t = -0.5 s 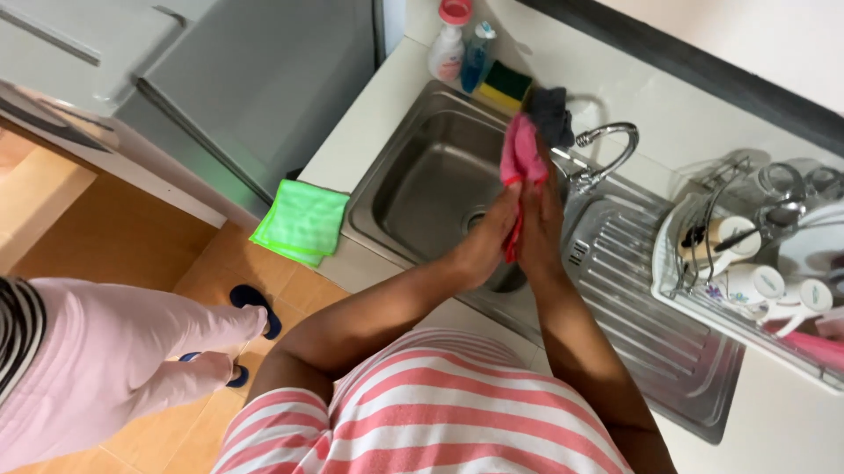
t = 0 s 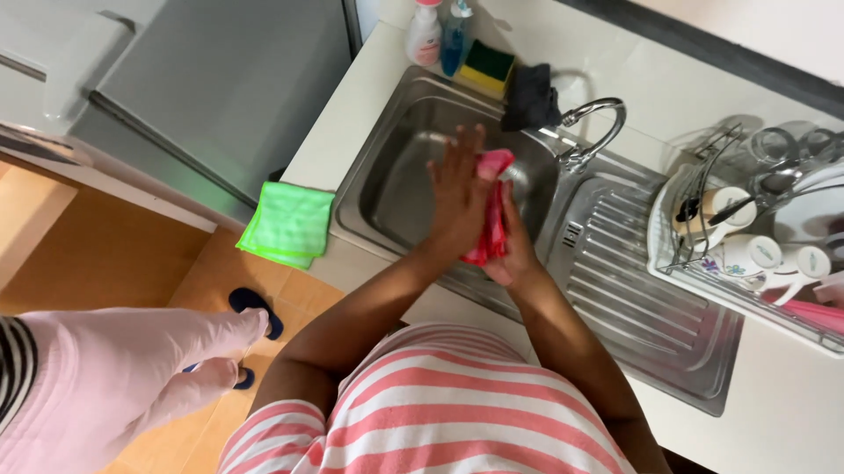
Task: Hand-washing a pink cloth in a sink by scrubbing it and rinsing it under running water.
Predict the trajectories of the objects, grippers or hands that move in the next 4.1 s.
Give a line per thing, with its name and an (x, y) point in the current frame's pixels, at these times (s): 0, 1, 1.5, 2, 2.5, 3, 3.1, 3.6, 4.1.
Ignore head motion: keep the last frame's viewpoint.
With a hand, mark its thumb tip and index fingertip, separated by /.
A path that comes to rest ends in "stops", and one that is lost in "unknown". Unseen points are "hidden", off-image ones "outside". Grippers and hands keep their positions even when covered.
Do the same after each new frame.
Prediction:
pink striped cloth: (492, 204) (493, 185) (482, 179) (513, 154) (522, 173) (528, 173) stops
left hand: (490, 174)/(479, 128) (453, 148)/(459, 155) (497, 147)/(475, 139) (521, 130)/(527, 141) (540, 128)/(532, 140) (534, 134)/(532, 129) (538, 133)/(537, 127) (517, 149)/(519, 142) (543, 168)/(534, 147)
right hand: (509, 176)/(466, 169) (531, 183)/(525, 183) (574, 165)/(578, 146) (565, 156)/(564, 129) (535, 161)/(539, 148) (549, 151)/(545, 144) (530, 162)/(532, 140) (552, 142)/(546, 143) (550, 137)/(546, 123)

